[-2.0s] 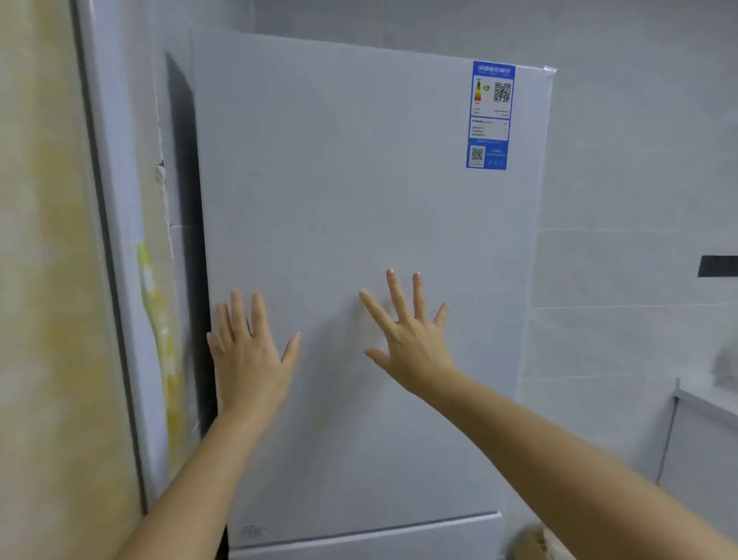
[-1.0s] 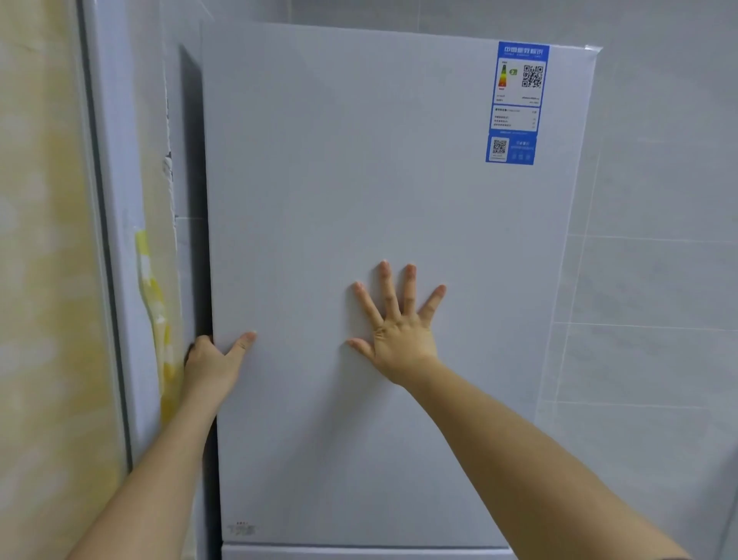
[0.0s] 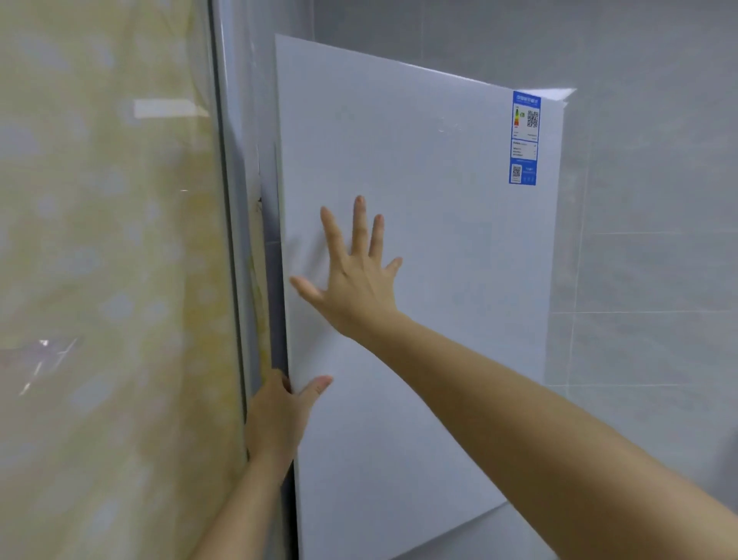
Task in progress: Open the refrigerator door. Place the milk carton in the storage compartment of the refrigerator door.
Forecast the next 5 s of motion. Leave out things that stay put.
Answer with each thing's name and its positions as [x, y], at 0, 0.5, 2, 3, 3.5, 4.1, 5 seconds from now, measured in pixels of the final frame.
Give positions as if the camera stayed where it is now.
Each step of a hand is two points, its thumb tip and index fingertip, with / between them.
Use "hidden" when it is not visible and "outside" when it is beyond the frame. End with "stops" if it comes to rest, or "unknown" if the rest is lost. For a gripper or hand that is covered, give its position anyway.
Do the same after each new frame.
white refrigerator door: [424, 306] [446, 316] [717, 363] [716, 336] [701, 327] [705, 326] [709, 336]
left hand: [327, 369]/[295, 388] [350, 406]/[311, 437] outside outside outside outside outside/[731, 423]
right hand: [293, 273]/[328, 206] [304, 296]/[352, 214] outside outside outside outside outside

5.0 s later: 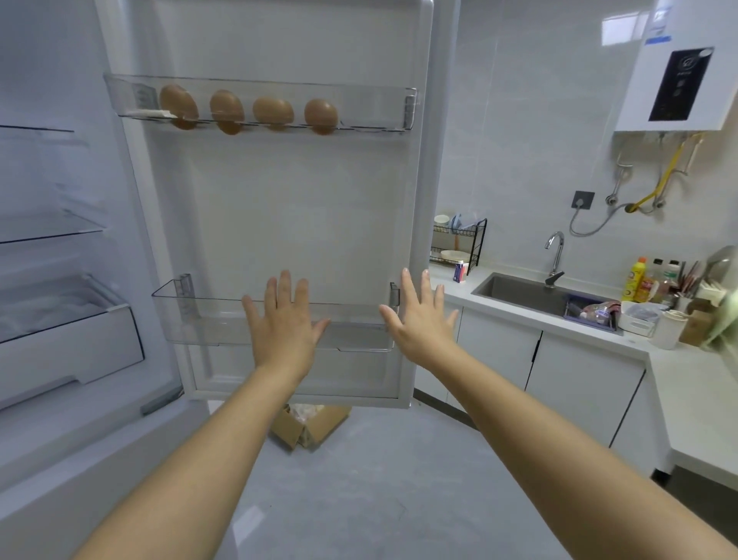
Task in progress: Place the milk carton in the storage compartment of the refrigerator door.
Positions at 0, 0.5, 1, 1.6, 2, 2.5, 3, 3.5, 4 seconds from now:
left hand: [325, 311]/[300, 277] [386, 411]/[339, 359] [613, 538]/[548, 457] outside outside unknown
right hand: [383, 303]/[405, 268] [448, 420]/[465, 369] outside outside unknown

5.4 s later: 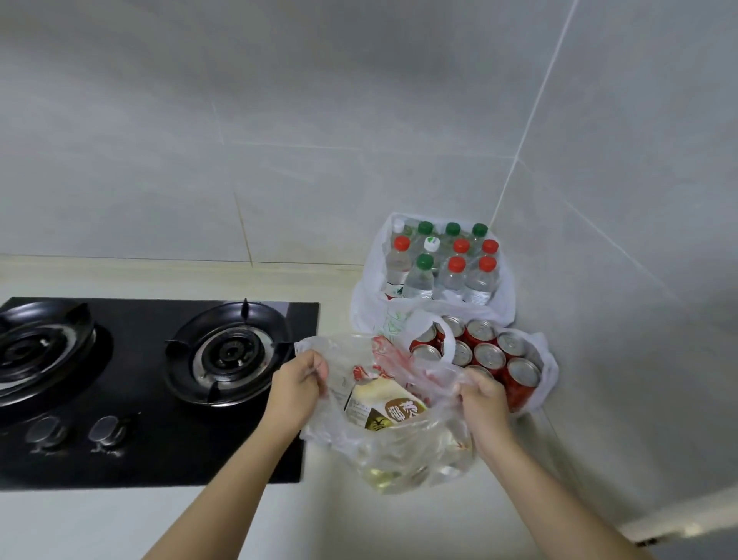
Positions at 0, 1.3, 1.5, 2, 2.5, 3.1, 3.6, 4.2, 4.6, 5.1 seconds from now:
clear plastic bag with red print: [390, 413] [368, 444] [368, 439] [353, 449] stops
white milk carton: hidden [340, 409] [340, 409] [340, 409] [336, 407] [337, 409] [322, 424] [313, 441] [321, 428] [321, 429]
white milk carton: [357, 410] [358, 416] [358, 416] [358, 416] [359, 411] [360, 419] [356, 424] [353, 427] [348, 425] [351, 431]
gold foil snack bag: [390, 471] [372, 460] stops
beige snack pouch: [390, 406] [410, 483] stops
left hand: [303, 383]/[323, 382] [337, 413]/[351, 387] [308, 429]/[340, 370] [315, 422]/[329, 421] [348, 385]/[336, 390] [344, 427]/[358, 380] [327, 452]/[328, 392] [314, 464]/[302, 427] [327, 441]/[330, 394] [323, 445]/[319, 401]
right hand: [460, 391]/[451, 391] [397, 424]/[386, 400] [392, 458]/[399, 394] [374, 402]/[367, 399] [364, 402]/[360, 397] [353, 426]/[360, 387] [348, 430]/[358, 390] [340, 426]/[341, 412] [353, 421]/[340, 417] [346, 449]/[346, 407]

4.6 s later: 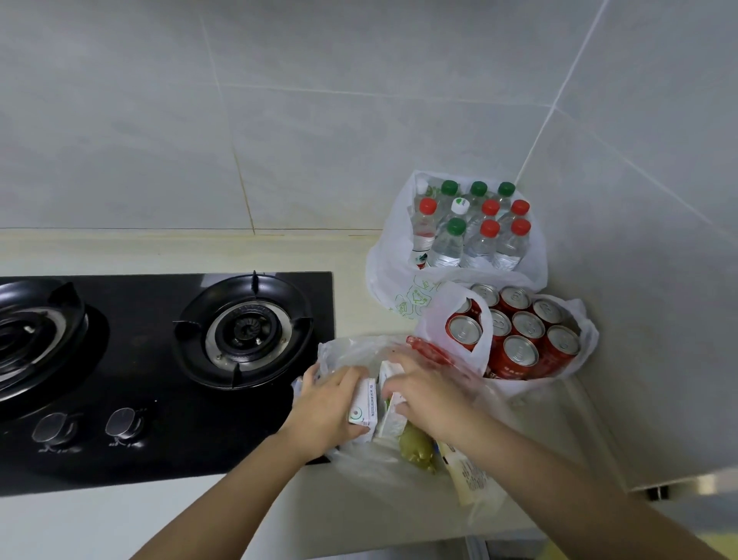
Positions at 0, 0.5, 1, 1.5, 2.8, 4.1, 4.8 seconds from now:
white milk carton: [362, 408] [360, 409] [366, 389] [371, 349] hidden hidden hidden
white milk carton: [392, 404] [393, 409] [399, 389] [407, 335] hidden hidden hidden
left hand: [370, 421]/[368, 372] [365, 425]/[354, 379] [376, 411]/[361, 364] [400, 366]/[358, 314] unknown
right hand: [396, 399]/[380, 395] [388, 427]/[383, 384] [390, 414]/[392, 359] [399, 360]/[389, 294] unknown

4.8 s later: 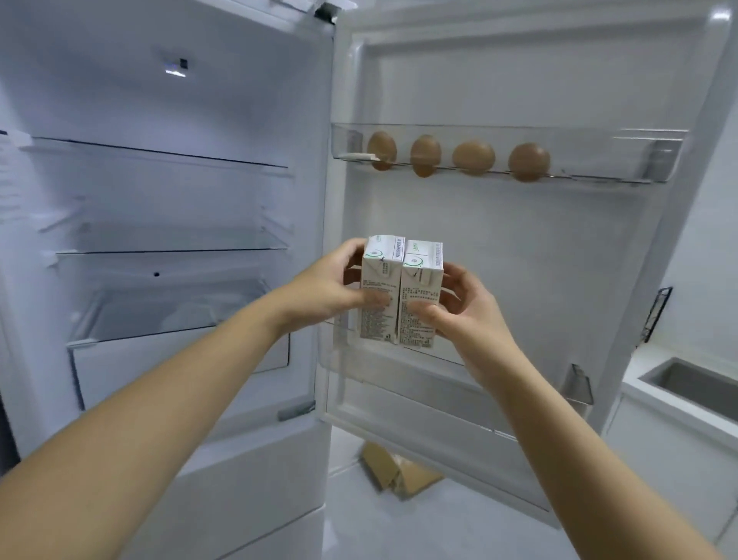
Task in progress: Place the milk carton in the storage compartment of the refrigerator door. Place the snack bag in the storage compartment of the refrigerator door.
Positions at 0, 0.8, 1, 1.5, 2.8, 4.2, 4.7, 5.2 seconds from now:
white milk carton: [382, 289] [350, 318] [349, 329] [342, 331] stops
white milk carton: [420, 294] [379, 328] [375, 336] [376, 344] [366, 343] stops
left hand: [391, 297]/[388, 247] [355, 318]/[367, 287] [353, 326]/[366, 299] [344, 321]/[356, 308] [481, 447]/[457, 370] unknown
right hand: [407, 304]/[427, 264] [373, 328]/[392, 302] [365, 333]/[388, 311] [374, 334]/[381, 314] [530, 452]/[555, 389] unknown

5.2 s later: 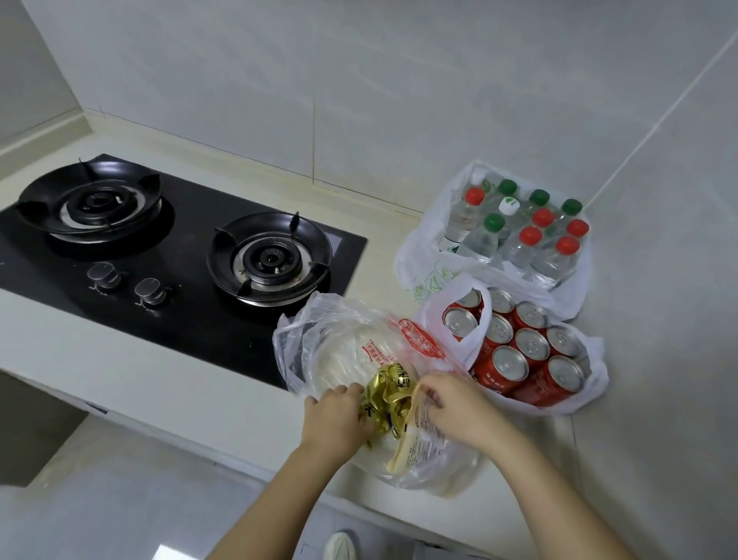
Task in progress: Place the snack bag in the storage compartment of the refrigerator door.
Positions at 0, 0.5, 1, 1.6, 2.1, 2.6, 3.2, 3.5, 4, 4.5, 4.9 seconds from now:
gold foil snack bag: [382, 408] [386, 402] [344, 354] [165, 432] hidden hidden hidden hidden hidden hidden hidden
beige snack pouch: [417, 432] [418, 429] [410, 409] [263, 393] hidden hidden hidden hidden hidden hidden hidden
left hand: [369, 411]/[362, 389] [383, 415]/[360, 401] [365, 372]/[351, 367] [197, 425]/[209, 397] outside unknown
right hand: [426, 402]/[411, 408] [427, 410]/[420, 407] [424, 365]/[419, 364] [285, 289]/[280, 297] outside unknown

